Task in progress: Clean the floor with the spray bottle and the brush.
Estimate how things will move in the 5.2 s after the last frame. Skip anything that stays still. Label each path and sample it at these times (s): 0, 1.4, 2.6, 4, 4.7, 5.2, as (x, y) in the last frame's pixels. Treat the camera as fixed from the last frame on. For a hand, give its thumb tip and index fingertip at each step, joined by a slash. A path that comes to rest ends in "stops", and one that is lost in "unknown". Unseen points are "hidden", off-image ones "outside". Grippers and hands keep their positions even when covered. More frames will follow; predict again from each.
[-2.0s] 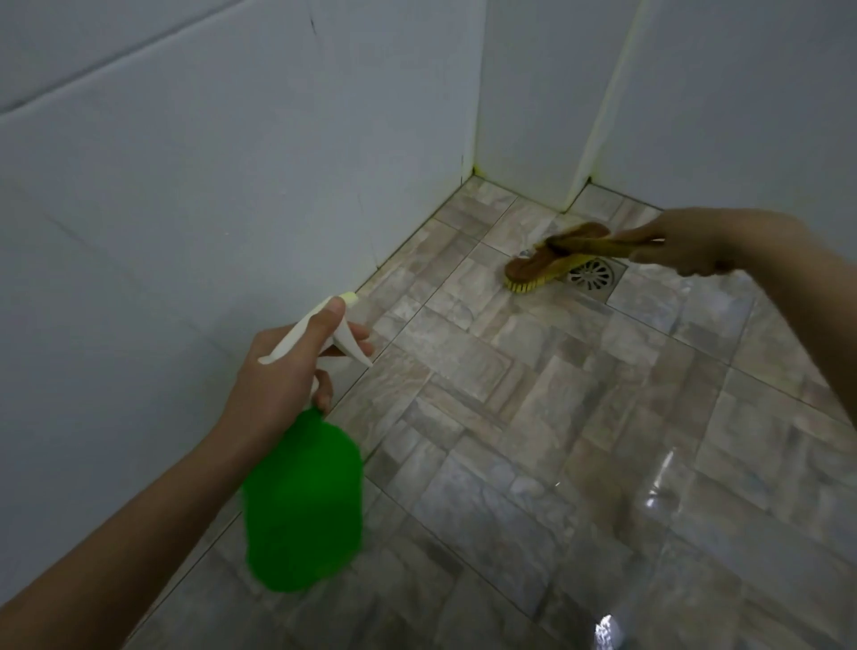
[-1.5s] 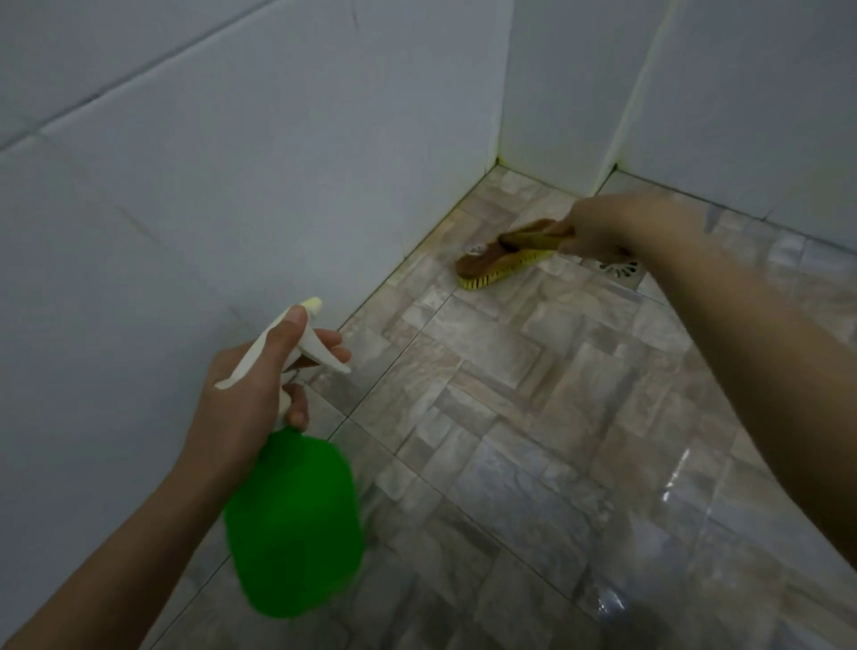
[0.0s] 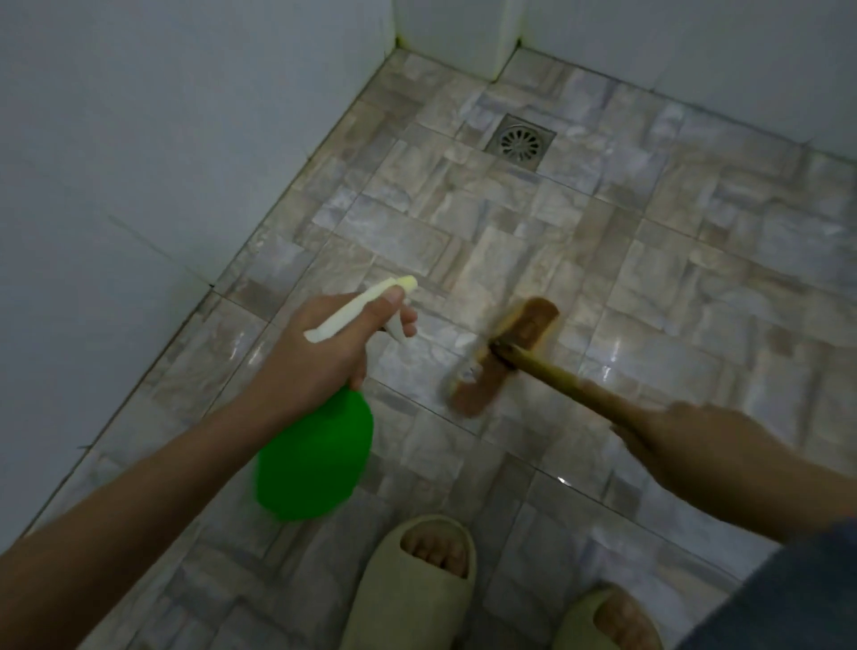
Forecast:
green spray bottle with white trigger: (323, 429) (580, 406) (636, 432) (635, 412) (671, 330) (610, 311)
wooden long-handled scrub brush: (512, 355) (816, 362) outside outside outside outside
left hand: (395, 280)/(415, 309) (730, 308)/(707, 346) (807, 350)/(758, 388) (788, 312)/(766, 352) (824, 216)/(751, 273) unknown
right hand: (603, 423)/(585, 388) (849, 458)/(853, 402) outside outside outside outside

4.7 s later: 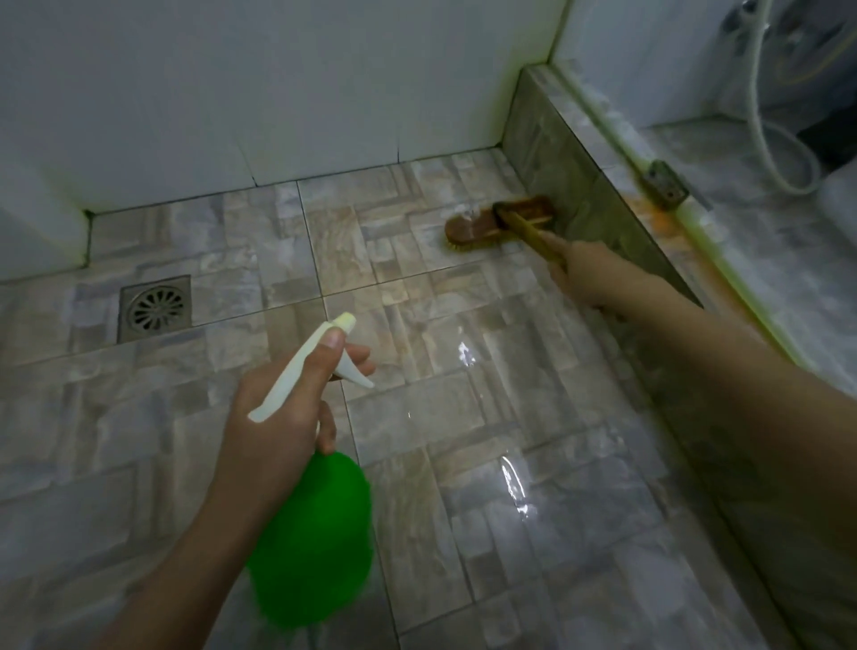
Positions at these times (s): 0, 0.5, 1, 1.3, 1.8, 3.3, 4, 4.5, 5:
green spray bottle with white trigger: (312, 507) (267, 507) (231, 507) (173, 573) (187, 627) outside outside hidden hidden
wooden long-handled scrub brush: (508, 221) (466, 190) (370, 262) (323, 279) (268, 288) (201, 302) (35, 469) outside outside
right hand: (551, 262)/(525, 220) (509, 234)/(492, 206) (442, 291)/(398, 259) (396, 313)/(350, 284) (345, 276)/(304, 267) (274, 278)/(242, 277) (175, 434)/(115, 425) outside outside

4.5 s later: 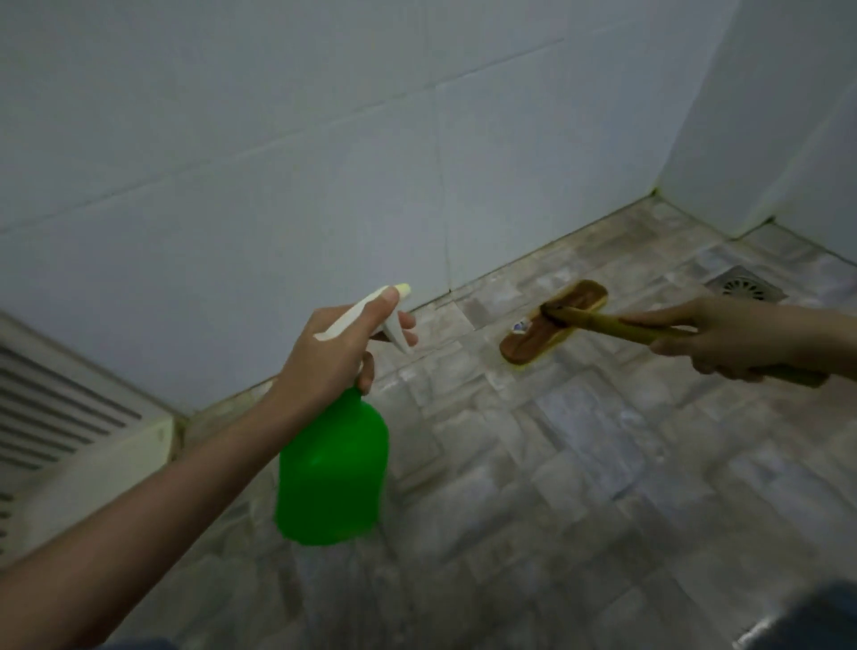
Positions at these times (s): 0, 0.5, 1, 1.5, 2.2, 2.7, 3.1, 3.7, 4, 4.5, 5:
green spray bottle with white trigger: (336, 445) (224, 503) (236, 511) (234, 506) (207, 478) (197, 467) (187, 472) (200, 468) (196, 477) (193, 485) (231, 493)
wooden long-handled scrub brush: (562, 318) (396, 342) (413, 353) (412, 354) (358, 381) (359, 352) (385, 347) (429, 337) (465, 301) (381, 386) (421, 499)
left hand: (391, 286)/(412, 315) (279, 364)/(292, 406) (301, 370)/(297, 424) (298, 367)/(297, 420) (234, 350)/(267, 383) (208, 350)/(246, 374) (209, 348)/(232, 372) (220, 346)/(247, 368) (227, 351)/(246, 370) (232, 359)/(245, 372) (283, 375)/(310, 395)
right hand: (649, 337)/(618, 307) (426, 390)/(407, 341) (425, 409)/(429, 361) (426, 421)/(428, 369) (364, 444)/(367, 363) (365, 413)/(369, 340) (390, 411)/(397, 342) (415, 398)/(438, 341) (458, 350)/(476, 296) (397, 456)/(390, 384) (414, 621)/(427, 511)

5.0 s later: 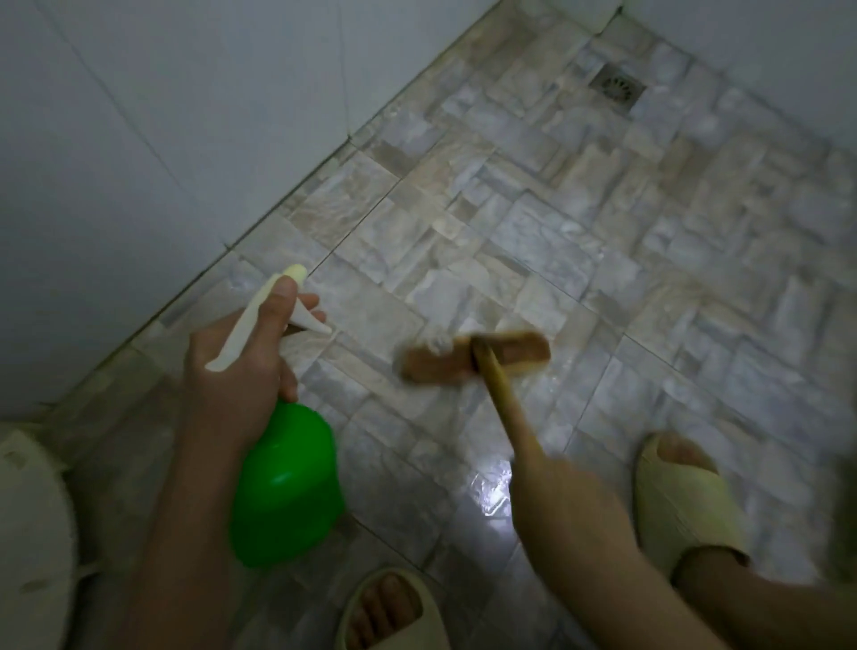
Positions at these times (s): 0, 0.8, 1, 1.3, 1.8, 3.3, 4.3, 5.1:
green spray bottle with white trigger: (288, 453) (416, 413) (446, 396) (476, 365) (626, 322) (667, 382) (777, 300) (791, 211)
wooden long-handled scrub brush: (483, 358) (631, 348) (658, 274) (681, 312) (713, 340) outside outside (844, 256)
left hand: (278, 270)/(322, 289) (462, 259)/(484, 277) (519, 250)/(523, 281) (577, 236)/(570, 266) (781, 196)/(716, 248) (798, 339)/(739, 375) outside/(819, 251) outside
right hand: (523, 461)/(507, 363) (650, 433)/(652, 348) (665, 349)/(664, 263) (764, 340)/(715, 323) (761, 423)/(743, 366) outside outside (851, 324)/(851, 258)

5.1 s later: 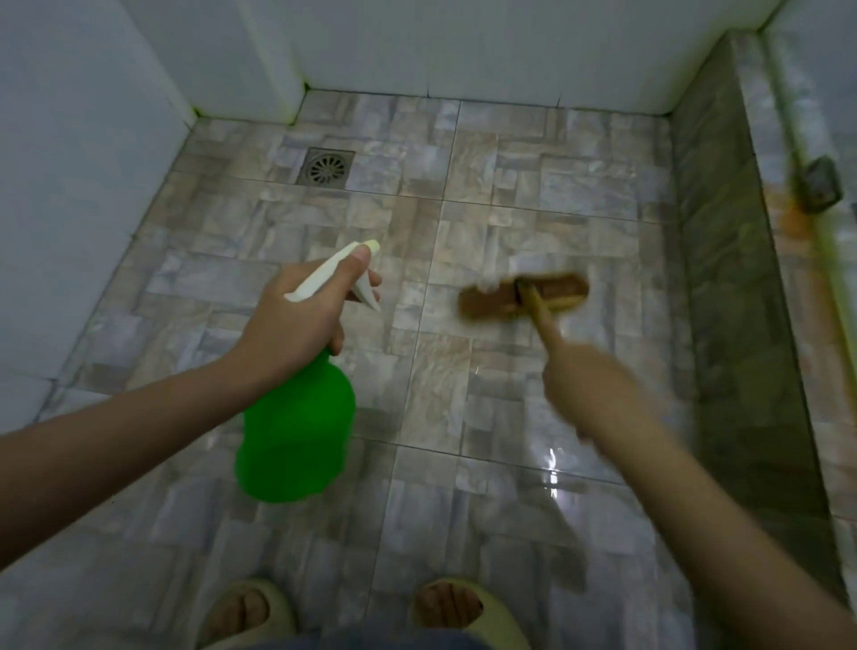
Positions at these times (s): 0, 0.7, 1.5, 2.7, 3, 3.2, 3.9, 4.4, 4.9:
green spray bottle with white trigger: (301, 402) (176, 410) (135, 364) outside outside outside outside outside (13, 388)
wooden long-handled scrub brush: (528, 296) (365, 226) (314, 185) (244, 335) (195, 286) (146, 381) (125, 231) (137, 227) (181, 174)
left hand: (368, 235)/(389, 266) (203, 258)/(232, 278) (129, 213)/(160, 225) outside outside outside outside outside outside/(19, 274)
right hand: (564, 366)/(537, 293) (414, 275)/(366, 221) (360, 221)/(309, 175) (295, 384)/(241, 314) (250, 313)/(186, 268) (226, 410)/(145, 366) (172, 282)/(154, 234) (214, 243)/(167, 223) (233, 143)/(196, 145)

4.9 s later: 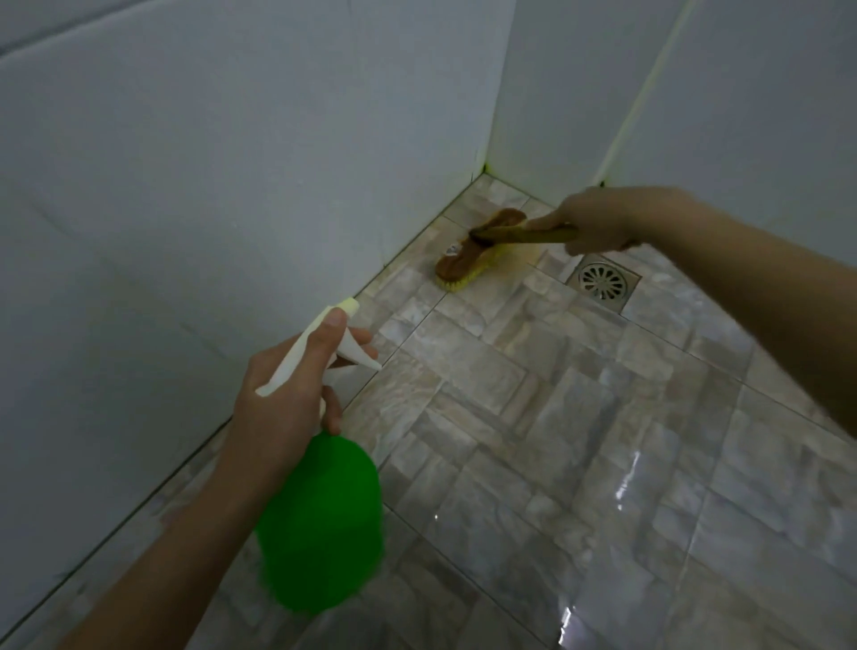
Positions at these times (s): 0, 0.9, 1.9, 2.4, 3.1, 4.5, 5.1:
green spray bottle with white trigger: (321, 492) (317, 483) (325, 464) (352, 478) (380, 513) outside outside
wooden long-handled scrub brush: (487, 241) (431, 251) (516, 215) (552, 231) (561, 255) (668, 416) (807, 522)
left hand: (335, 306)/(375, 338) (325, 293)/(367, 310) (332, 278)/(371, 315) (368, 298)/(409, 317) (396, 317)/(432, 349) (475, 421)/(504, 450) (763, 582)/(756, 604)
right hand: (567, 237)/(519, 220) (503, 273)/(483, 251) (571, 213)/(553, 208) (615, 239)/(591, 231) (625, 280)/(603, 263) (728, 499)/(689, 431) outside/(813, 506)

